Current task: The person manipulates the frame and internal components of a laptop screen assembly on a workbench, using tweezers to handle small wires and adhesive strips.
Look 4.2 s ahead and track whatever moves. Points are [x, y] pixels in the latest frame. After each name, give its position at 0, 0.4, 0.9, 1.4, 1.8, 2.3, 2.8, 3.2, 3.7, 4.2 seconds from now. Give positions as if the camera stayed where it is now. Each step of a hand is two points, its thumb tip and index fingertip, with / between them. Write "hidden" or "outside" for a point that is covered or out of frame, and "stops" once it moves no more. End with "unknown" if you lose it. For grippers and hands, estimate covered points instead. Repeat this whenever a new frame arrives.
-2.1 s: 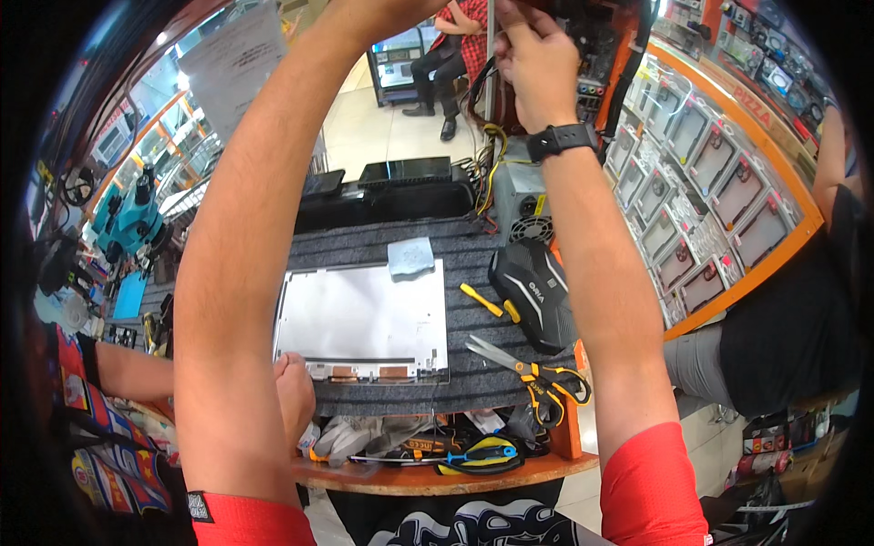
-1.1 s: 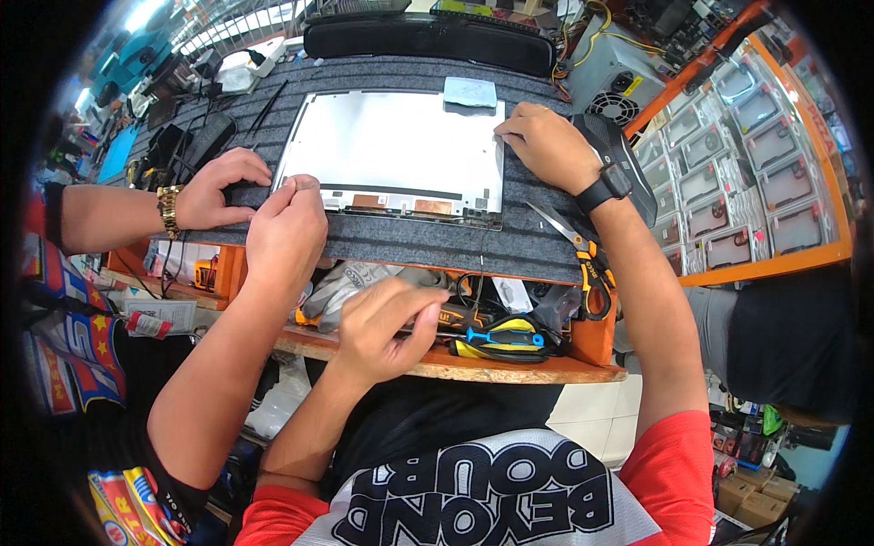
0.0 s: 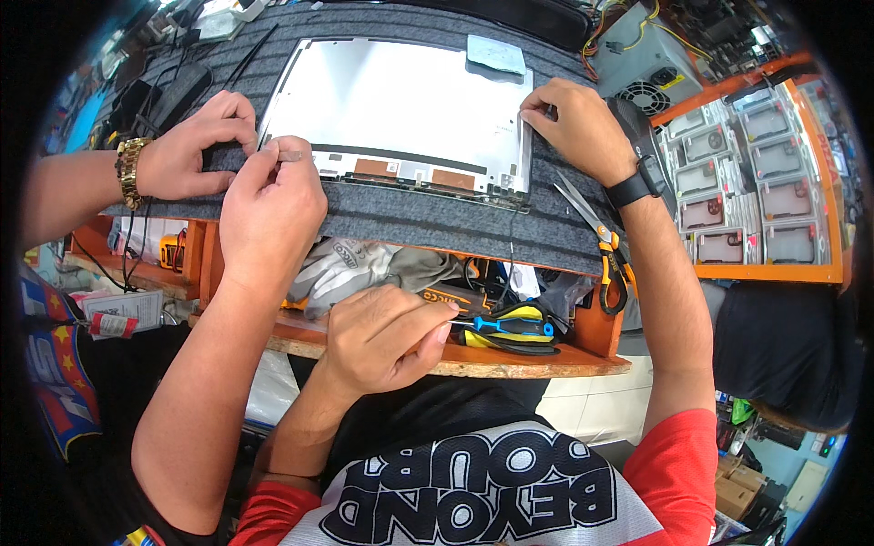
left hand: [435, 321]/[448, 304] [434, 322]/[449, 308] [438, 326]/[451, 312] [439, 326]/[449, 309] [435, 325]/[449, 312] [438, 323]/[452, 310] [490, 112]/[488, 96] [486, 101]/[489, 93] [493, 103]/[490, 96] [502, 111]/[502, 101]
right hand: [532, 112]/[532, 107] [529, 109]/[532, 103] [529, 106]/[532, 104] [528, 107]/[530, 105] [525, 101]/[528, 99] [527, 103]/[528, 99] [517, 99]/[518, 94] [512, 103]/[521, 96] [516, 99]/[520, 95] [524, 102]/[528, 97]

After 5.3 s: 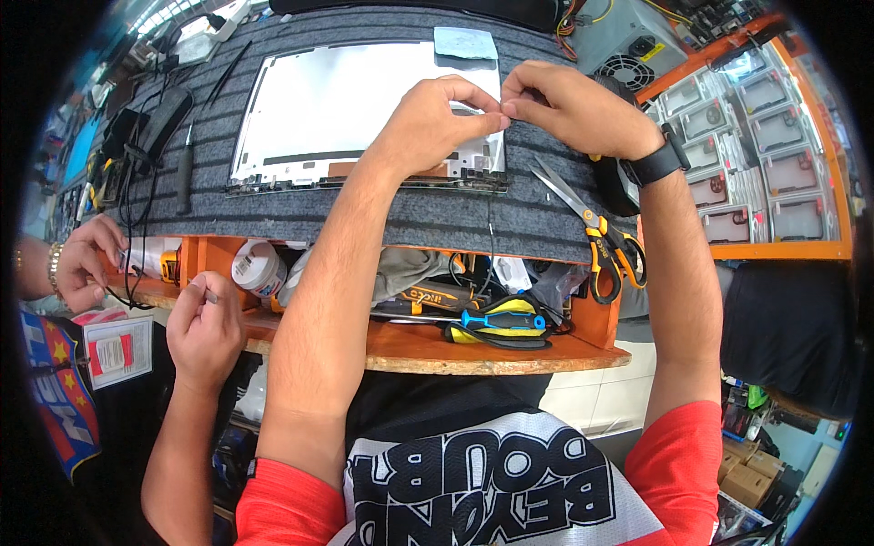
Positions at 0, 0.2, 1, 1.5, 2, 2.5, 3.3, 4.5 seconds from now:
thin white adhesive strip: [501, 123] [501, 125] [503, 156] [504, 157] [502, 151] [504, 150] hidden hidden
left hand: [508, 125]/[489, 118] [501, 126]/[490, 122] [504, 145]/[496, 141] [503, 148]/[501, 140] [503, 138]/[498, 133] [510, 138]/[504, 132] [519, 144]/[516, 135] [511, 140]/[509, 133]
right hand: [511, 106]/[514, 97] [511, 108]/[513, 100] [519, 170]/[517, 161] [510, 175]/[512, 163] [501, 169]/[510, 160] [501, 168]/[515, 160] [517, 171]/[526, 163] [502, 169]/[521, 161]

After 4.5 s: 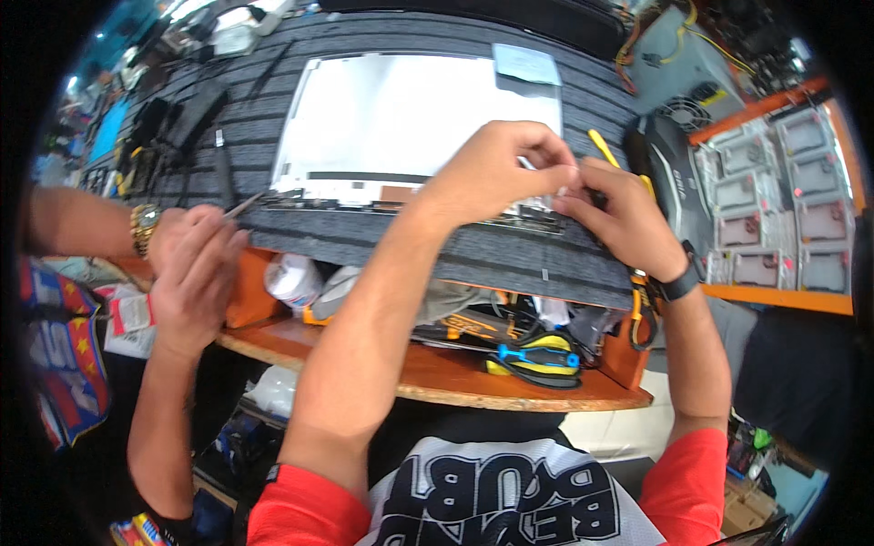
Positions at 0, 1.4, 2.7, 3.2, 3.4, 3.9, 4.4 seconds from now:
right hand: [560, 207]/[579, 200] [571, 210]/[574, 194] [565, 203]/[577, 199] [566, 201]/[575, 195] [568, 204]/[576, 197] [569, 205]/[579, 203] [581, 200]/[581, 191]

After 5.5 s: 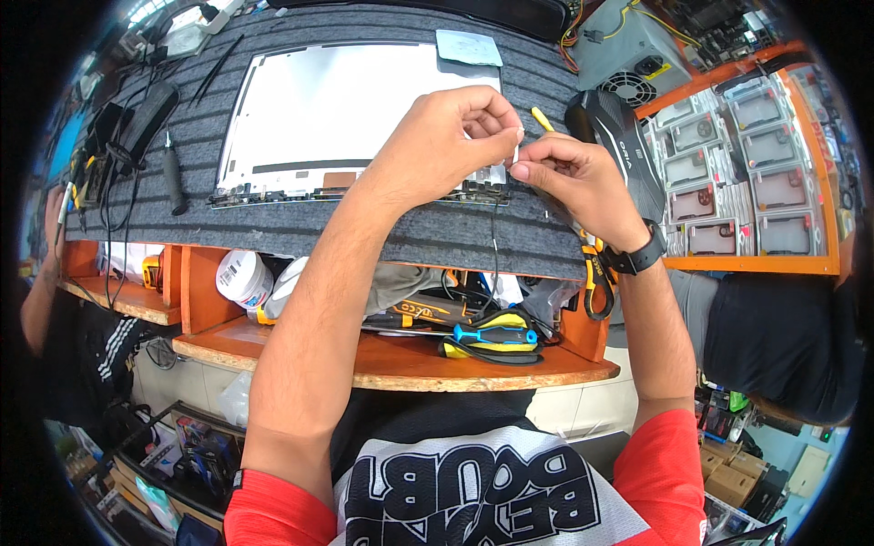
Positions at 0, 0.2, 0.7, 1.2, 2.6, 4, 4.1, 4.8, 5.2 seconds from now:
black tweezers: [216, 70] [216, 70] [216, 70] [216, 70] [216, 70] [224, 82] [223, 84] [576, 176] [564, 188]
thin white adhesive strip: [516, 153] [527, 149] [537, 141] [556, 145] [455, 217] [146, 276] [140, 271] [476, 149] [502, 175]
left hand: [519, 141]/[512, 134] [528, 145]/[520, 135] [534, 146]/[530, 134] [541, 154]/[542, 139] [436, 213]/[435, 194] [139, 278]/[139, 266] [134, 271]/[135, 260] [470, 140]/[466, 136] [497, 171]/[493, 163]
right hand: [517, 171]/[516, 168] [526, 167]/[523, 160] [540, 160]/[541, 145] [557, 173]/[540, 156] [665, 204]/[632, 163] [237, 63]/[230, 67] [238, 60]/[230, 64] [576, 193]/[576, 172] [561, 202]/[563, 184]

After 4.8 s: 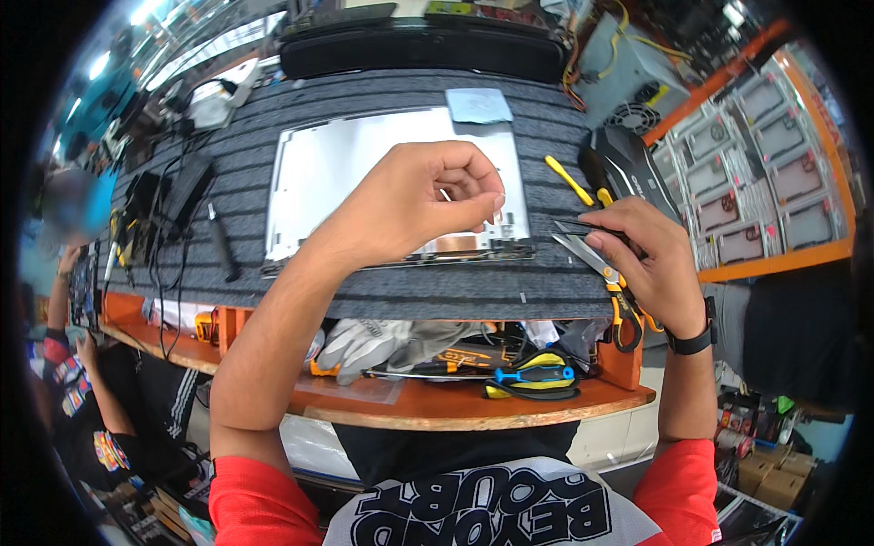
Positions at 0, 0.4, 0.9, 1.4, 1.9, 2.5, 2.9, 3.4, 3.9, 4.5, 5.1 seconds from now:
black tweezers: [590, 228] [583, 234] [581, 233] [730, 224] [731, 223] [616, 214] [569, 230] [558, 233] stops
thin white adhesive strip: [497, 216] [525, 232] hidden hidden hidden hidden [523, 232] [529, 235] stops
left hand: [491, 209]/[487, 204] [520, 229]/[516, 221] [528, 226]/[524, 221] [597, 235]/[588, 226] [614, 238]/[603, 218] [533, 204]/[530, 202] [519, 226]/[515, 224] [526, 229]/[522, 225] [526, 231]/[524, 226] [527, 231]/[524, 227] [520, 230]/[519, 223]
right hand: [592, 242]/[590, 222] [582, 249]/[582, 232] [593, 247]/[589, 229] [740, 242]/[723, 222] [742, 233]/[721, 219] [641, 232]/[639, 211] [578, 253]/[573, 230] [575, 253]/[572, 234] stops

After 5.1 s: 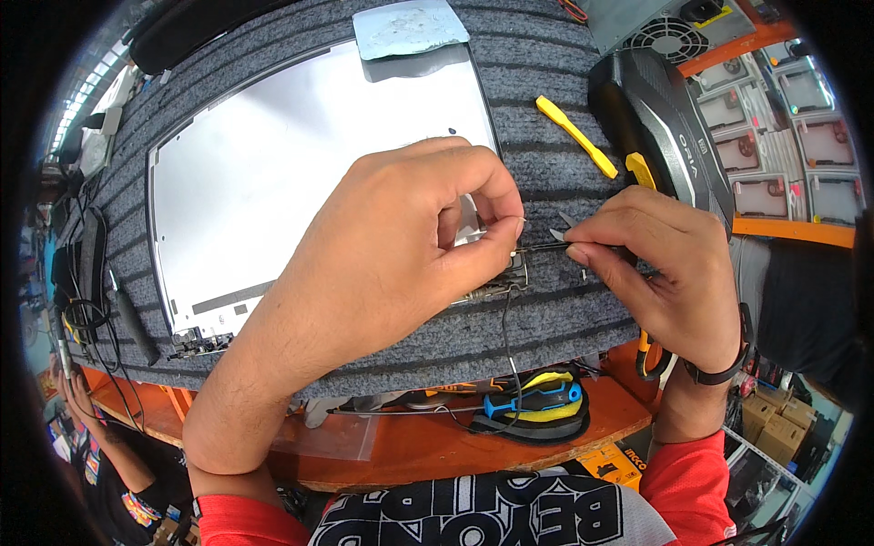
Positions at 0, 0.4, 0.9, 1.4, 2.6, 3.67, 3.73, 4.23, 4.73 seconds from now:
left hand: [498, 234]/[497, 224] [501, 236]/[498, 219] [498, 232]/[496, 217] [497, 233]/[494, 218] [492, 222]/[488, 205] [499, 246]/[494, 225] [499, 241]/[493, 223] [494, 244]/[489, 225] [480, 235]/[501, 233]
right hand: [590, 255]/[586, 236] [593, 256]/[590, 239] [591, 262]/[593, 243] [594, 271]/[594, 254] [598, 278]/[596, 262] stops

